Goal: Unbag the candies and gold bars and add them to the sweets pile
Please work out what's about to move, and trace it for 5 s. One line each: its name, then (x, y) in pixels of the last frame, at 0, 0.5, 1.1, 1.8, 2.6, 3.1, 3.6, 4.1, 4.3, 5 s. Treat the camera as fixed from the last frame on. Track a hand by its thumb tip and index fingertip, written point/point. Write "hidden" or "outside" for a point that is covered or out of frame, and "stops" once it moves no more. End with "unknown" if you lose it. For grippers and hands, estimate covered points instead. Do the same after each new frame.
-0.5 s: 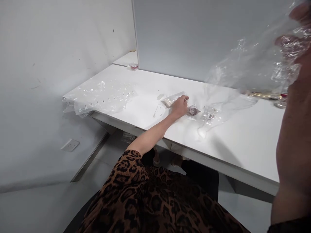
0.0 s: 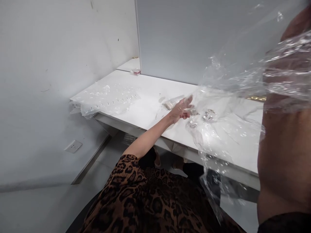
clear plastic candy bag: (238, 104) (183, 93) (109, 103) (110, 99) (111, 96) stops
clear plastic gold bar bag: (173, 103) (173, 103) (173, 103) (173, 103) (183, 94) (206, 94) (209, 104) (199, 95) (196, 94) (193, 97)
gold bar packet with black mark: (171, 104) (171, 104) (171, 104) (171, 104) (183, 94) (203, 97) (207, 106) (198, 99) (197, 98) (199, 101)
gold bar packet with red label: hidden hidden hidden hidden (182, 95) (203, 99) (206, 109) (198, 101) stops
left hand: (193, 98)/(193, 97) (131, 71)/(131, 74) (83, 100)/(71, 101) (123, 95)/(113, 94) (180, 98)/(179, 93) (199, 95)/(201, 94) (204, 109)/(205, 104) (195, 96)/(194, 97) (192, 96)/(193, 96) (186, 92)/(191, 92)

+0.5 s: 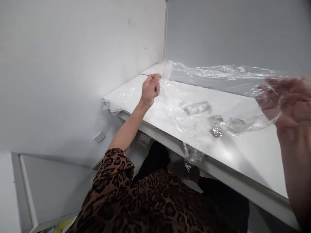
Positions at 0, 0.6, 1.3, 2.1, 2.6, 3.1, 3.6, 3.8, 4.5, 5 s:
clear plastic candy bag: (209, 97) (132, 103) (134, 99) (136, 96) stops
clear plastic gold bar bag: (197, 108) (197, 108) (197, 108) (207, 99) (236, 101) (238, 112) (226, 101) (223, 99) (219, 102) (225, 112)
gold bar packet with black mark: (197, 108) (197, 108) (197, 108) (207, 99) (233, 104) (237, 114) (226, 105) (224, 104) (226, 107) (228, 118)
gold bar packet with red label: hidden hidden hidden (206, 101) (231, 106) (234, 117) (225, 108) (223, 107) (224, 109) (227, 119)
left hand: (157, 75)/(158, 78) (113, 98)/(105, 98) (145, 96)/(136, 95) (203, 103)/(202, 98) (227, 101)/(229, 100) (232, 117)/(233, 112) (221, 102)/(220, 103) (218, 102)/(219, 102) (211, 97)/(217, 98) (232, 118)/(227, 118)
right hand: (276, 83)/(272, 83) (231, 113)/(231, 111) (209, 132)/(207, 127) (226, 106)/(226, 106) (245, 98)/(241, 108) (268, 95)/(258, 93) (227, 105)/(240, 98) (227, 105)/(235, 100) (229, 106)/(232, 106) (231, 107)/(245, 103)

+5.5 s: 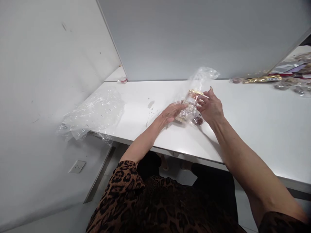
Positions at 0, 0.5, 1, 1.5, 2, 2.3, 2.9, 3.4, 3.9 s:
clear plastic gold bar bag: (195, 96) (171, 97) (169, 101) (180, 94) (178, 98) (178, 103) (172, 99) (164, 106) (157, 112)
gold bar packet with black mark: (190, 104) (176, 100) (176, 98) (189, 98) (190, 105) (190, 104) (182, 115) (178, 115) (177, 111)
gold bar packet with red label: (190, 105) (177, 100) (176, 99) (191, 100) (192, 105) (188, 105) (172, 115) (173, 122) hidden
left hand: (189, 104)/(189, 104) (167, 97)/(172, 93) (167, 93)/(172, 93) (177, 95)/(179, 90) (172, 91)/(174, 85) (163, 90)/(167, 82) (153, 87)/(158, 82) (146, 90)/(146, 84) (134, 104)/(131, 101)
right hand: (208, 84)/(204, 92) (181, 105)/(184, 106) (176, 117)/(181, 120) (182, 101)/(191, 97) (190, 95)/(190, 100) (186, 101)/(186, 100) (179, 106)/(190, 92) (168, 120)/(170, 121) (180, 111)/(179, 107)

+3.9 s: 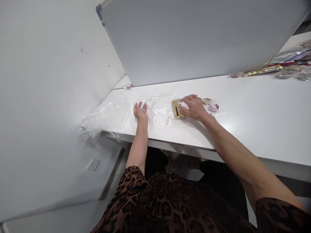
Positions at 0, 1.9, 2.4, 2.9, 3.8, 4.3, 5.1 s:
clear plastic gold bar bag: (158, 110) (110, 114) (97, 114) (102, 112) stops
gold bar packet with black mark: (177, 109) (213, 101) stops
gold bar packet with red label: hidden (199, 103) (193, 104) stops
left hand: (138, 105)/(136, 103) (120, 115)/(115, 118) (111, 115)/(107, 115) (119, 107)/(109, 102) (172, 105)/(171, 95) (175, 106)/(175, 97) (176, 107)/(177, 97)
right hand: (179, 108)/(179, 104) (179, 114)/(179, 114) (182, 106)/(182, 107) (225, 103)/(233, 103) unknown

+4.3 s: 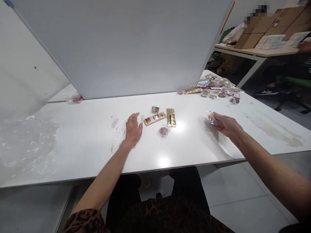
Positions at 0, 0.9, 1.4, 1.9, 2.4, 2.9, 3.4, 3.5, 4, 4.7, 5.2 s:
gold bar packet with black mark: (171, 117) (171, 117) (170, 117) (155, 119) (178, 113) (221, 126) hidden hidden hidden hidden hidden
gold bar packet with red label: (155, 118) (155, 118) (155, 118) (155, 118) (179, 113) (217, 128) hidden hidden hidden hidden hidden
brown square wrapped candy: (155, 109) (155, 109) (155, 109) (155, 109) (155, 109) (155, 109) (155, 109) (155, 109) (155, 110) (161, 127) (216, 117)
pink round wrapped candy: (164, 131) (164, 131) (164, 131) (164, 131) (164, 131) (164, 131) (164, 131) (164, 131) (164, 131) (193, 130) (218, 128)

